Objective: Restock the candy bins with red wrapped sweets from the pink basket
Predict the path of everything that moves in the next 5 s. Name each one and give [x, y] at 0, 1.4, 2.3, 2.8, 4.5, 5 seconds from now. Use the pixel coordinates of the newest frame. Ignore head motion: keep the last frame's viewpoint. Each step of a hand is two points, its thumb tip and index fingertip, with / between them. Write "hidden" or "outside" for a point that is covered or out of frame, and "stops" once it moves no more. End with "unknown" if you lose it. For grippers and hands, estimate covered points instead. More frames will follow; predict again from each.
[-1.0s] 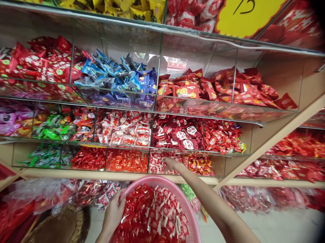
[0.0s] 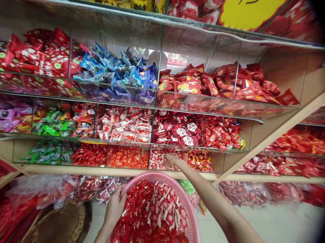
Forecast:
handful of red-and-white wrapped sweets: hidden [159, 191] [155, 186] [159, 183] [177, 156] [178, 158]

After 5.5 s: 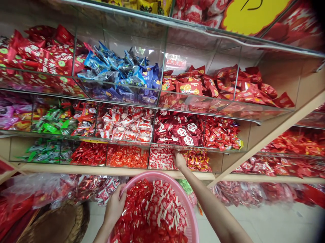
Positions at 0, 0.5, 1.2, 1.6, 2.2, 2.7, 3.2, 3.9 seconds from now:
handful of red-and-white wrapped sweets: [176, 157] [176, 158] [171, 158] [172, 157] [169, 159] [168, 159] [167, 160] hidden
right hand: [175, 155]/[173, 153] [175, 158]/[172, 157] [170, 160]/[166, 153] [170, 161]/[168, 159] [167, 163]/[167, 160] [166, 164]/[166, 159] [167, 165]/[164, 163] unknown

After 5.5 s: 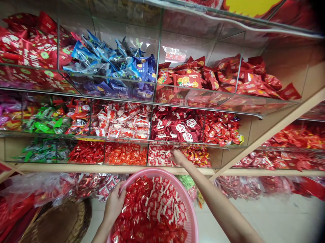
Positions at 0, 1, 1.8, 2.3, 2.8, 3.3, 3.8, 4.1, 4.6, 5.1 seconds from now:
handful of red-and-white wrapped sweets: hidden [162, 183] [157, 177] [160, 175] [164, 178] [162, 177] [166, 162] [174, 158] [174, 159] [171, 154]
right hand: [170, 159]/[170, 158] [163, 192]/[161, 188] [158, 177]/[156, 178] [164, 179]/[158, 176] [166, 185]/[161, 180] [158, 187]/[158, 180] [167, 166]/[164, 166] [178, 159]/[174, 160] [175, 162]/[174, 160] [170, 156]/[170, 155]

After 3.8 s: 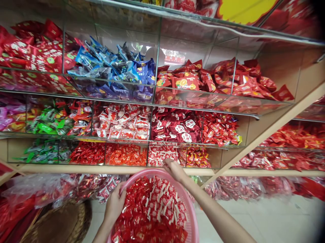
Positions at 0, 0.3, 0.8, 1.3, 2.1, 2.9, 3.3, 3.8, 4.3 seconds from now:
handful of red-and-white wrapped sweets: [166, 163] [174, 158] [173, 159] [170, 155] [171, 155] [167, 157] [166, 157] [158, 154] [156, 158]
right hand: [166, 166]/[163, 166] [178, 160]/[173, 160] [175, 162]/[173, 161] [169, 157]/[169, 155] [169, 158]/[169, 155] [164, 162]/[165, 158] [164, 162]/[165, 159] [156, 161]/[156, 157] [155, 165]/[154, 162]

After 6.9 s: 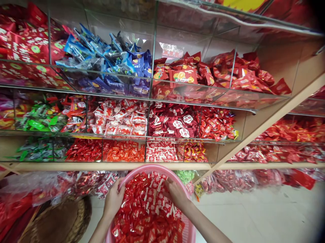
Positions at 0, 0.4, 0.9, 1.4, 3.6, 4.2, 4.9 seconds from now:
pink plastic basket of sweets: [150, 209] [150, 209] [150, 208] [151, 206] [152, 203] stops
handful of red-and-white wrapped sweets: [167, 184] [172, 188] [170, 192] [169, 153] stops
right hand: [166, 192]/[166, 189] [172, 192]/[173, 192] [171, 196]/[173, 199] [173, 157]/[168, 157] [170, 157]/[167, 156] [167, 159]/[164, 153] [164, 156]/[167, 155]

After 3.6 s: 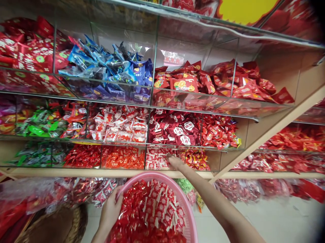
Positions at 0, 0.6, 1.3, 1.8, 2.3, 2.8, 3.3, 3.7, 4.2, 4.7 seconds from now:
right hand: [170, 164]/[167, 163] [168, 166]/[164, 159] [165, 163]/[167, 162] [160, 159]/[164, 160] [163, 164]/[164, 160] [162, 163]/[166, 160] [176, 198]/[178, 194] [179, 203]/[176, 199] [179, 205]/[176, 200] [175, 196]/[176, 191]

